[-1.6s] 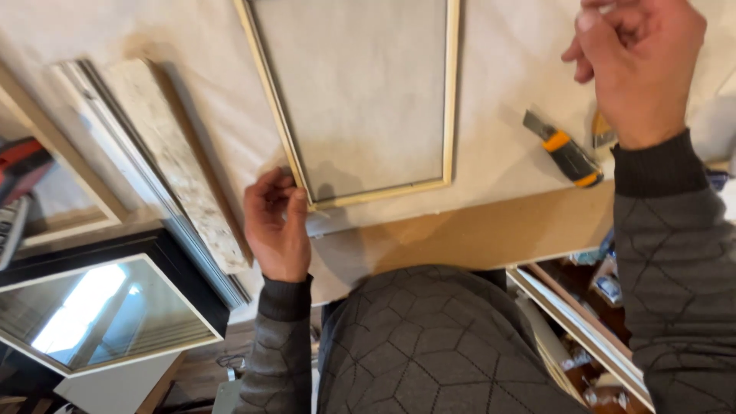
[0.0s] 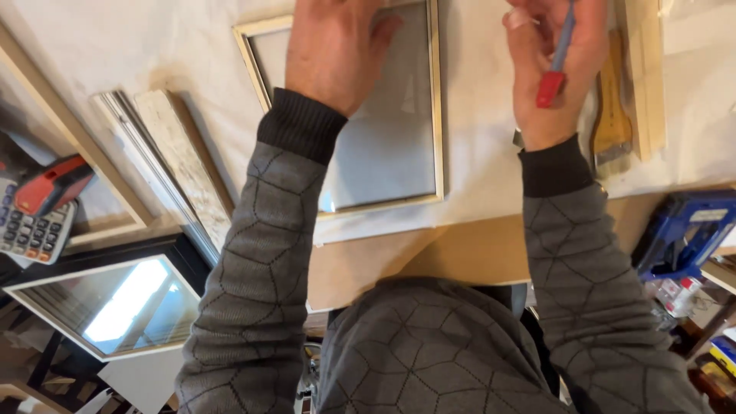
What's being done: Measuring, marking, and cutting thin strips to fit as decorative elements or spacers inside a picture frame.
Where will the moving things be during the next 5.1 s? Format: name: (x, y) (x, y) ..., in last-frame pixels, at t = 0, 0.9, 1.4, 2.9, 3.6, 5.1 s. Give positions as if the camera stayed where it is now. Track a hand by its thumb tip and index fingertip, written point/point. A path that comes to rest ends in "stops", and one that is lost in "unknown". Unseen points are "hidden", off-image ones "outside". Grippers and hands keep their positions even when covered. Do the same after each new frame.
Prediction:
blue pen with red Spider-Man topper: (561, 48) (551, 45) (514, 62) (509, 53) stops
right hand: (524, 14)/outside (512, 9)/outside (489, 31)/(489, 9) (454, 19)/(474, 20) stops

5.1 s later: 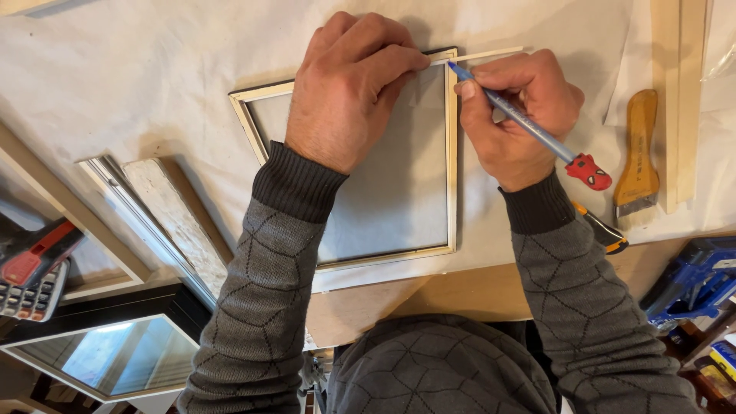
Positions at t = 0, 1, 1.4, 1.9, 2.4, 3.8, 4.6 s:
thin white strip: (432, 62) (431, 65) (431, 66) (429, 68) (427, 72) (416, 320) (416, 343)
blue pen with red Spider-Man topper: (527, 123) (527, 126) (527, 127) (526, 126) (523, 105) (612, 310) (615, 342)
orange and black utility knife: (600, 230) (600, 230) (600, 230) (600, 230) (600, 230) (600, 230) (564, 339)
left hand: (408, 75)/(417, 60) (403, 76)/(415, 61) (404, 76)/(415, 62) (401, 79)/(414, 64) (405, 79)/(411, 69) (407, 326)/(404, 319) (415, 345)/(414, 338)
right hand: (466, 77)/(491, 81) (466, 80)/(492, 85) (466, 81)/(492, 83) (466, 82)/(492, 87) (493, 58)/(505, 47) (603, 288)/(629, 282) (558, 340)/(563, 326)

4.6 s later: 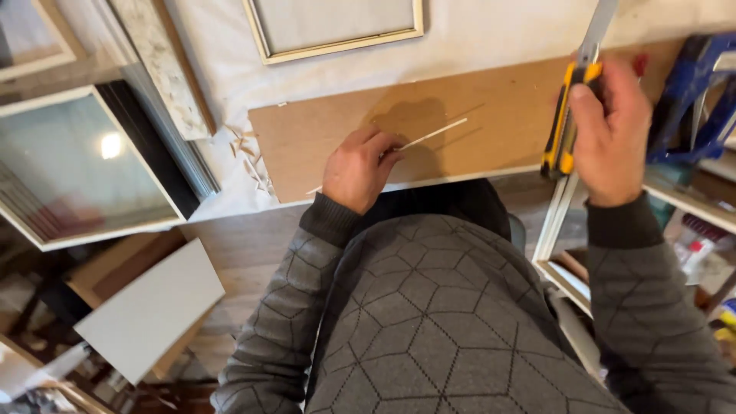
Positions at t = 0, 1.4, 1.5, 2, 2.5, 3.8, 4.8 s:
thin white strip: (403, 147) (450, 142) stops
orange and black utility knife: (576, 98) (446, 191) (443, 190) stops
left hand: (402, 153)/(400, 142) (417, 156)/(439, 137) (409, 177)/(424, 157) (405, 185)/(423, 173) (403, 183)/(424, 171) (426, 164)/(440, 152) (426, 166)/(440, 152)
right hand: (570, 96)/(575, 76) (438, 207)/(454, 194) (435, 205)/(452, 192) stops

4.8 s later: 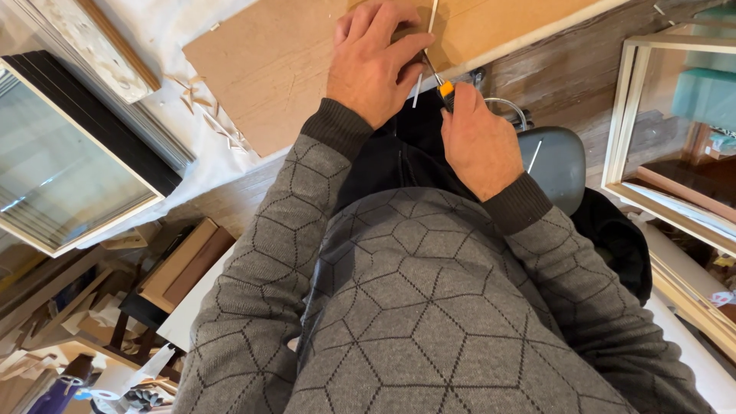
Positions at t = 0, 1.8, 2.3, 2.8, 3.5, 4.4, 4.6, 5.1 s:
thin white strip: (434, 17) (439, 17) (440, 13) (440, 5) outside outside outside outside
orange and black utility knife: (445, 89) (446, 91) (446, 93) (451, 95) (554, 75) outside stops
left hand: (419, 66)/(428, 38) (440, 13)/(423, 14) (441, 24)/(423, 15) unknown
right hand: (442, 117)/(461, 93) (444, 115)/(464, 102) (446, 116)/(465, 106) (449, 119)/(469, 109) (543, 107)/(567, 80) outside outside outside

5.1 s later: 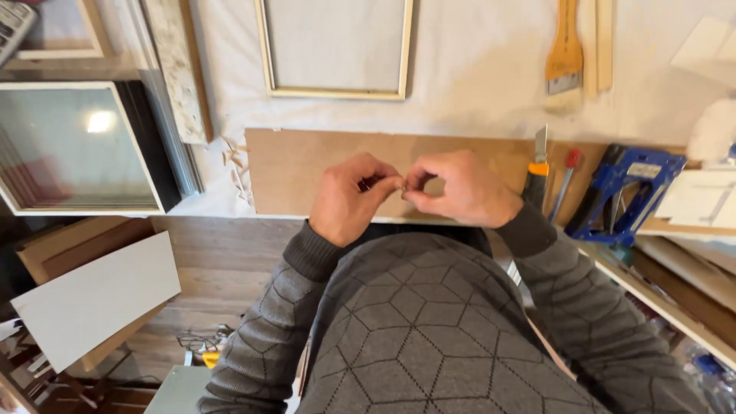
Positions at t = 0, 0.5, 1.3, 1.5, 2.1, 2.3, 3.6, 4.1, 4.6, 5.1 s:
thin white strip: (404, 184) (389, 124) outside outside outside outside outside outside hidden hidden
left hand: (396, 180)/(390, 173) (340, 106)/(341, 116) outside outside outside outside outside outside outside (277, 106)/(272, 93)
right hand: (410, 196)/(413, 184) (436, 137)/(436, 130) outside outside outside outside outside outside (452, 1)/outside (430, 108)/(435, 101)

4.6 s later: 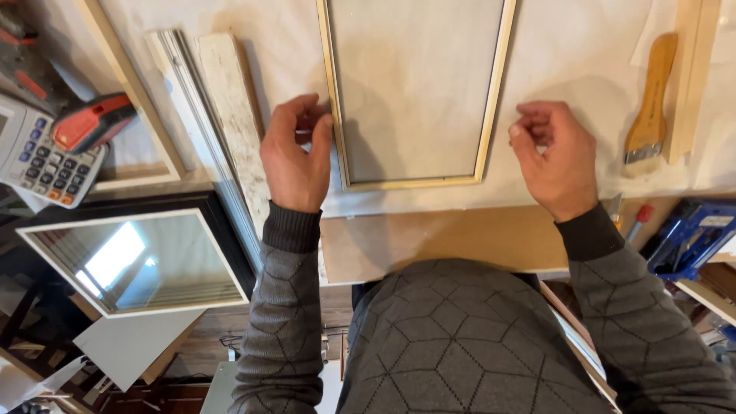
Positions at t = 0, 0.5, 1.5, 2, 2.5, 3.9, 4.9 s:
long thin white strip: hidden hidden hidden (712, 130) (707, 109) (579, 151) (640, 122)
long thin white strip: hidden hidden hidden hidden hidden (717, 131) (710, 97)
left hand: (325, 118)/(312, 97) (336, 219)/(331, 208) (319, 264)/(319, 263) (298, 291)/(298, 289) (331, 296)/(321, 292) (436, 240)/(435, 224) (430, 237)/(425, 235)
right hand: (514, 127)/(523, 109) (486, 211)/(489, 202) (504, 234)/(508, 226) (692, 187)/(710, 179) (703, 171)/(711, 178) (587, 255)/(580, 248) (706, 138)/(711, 145)

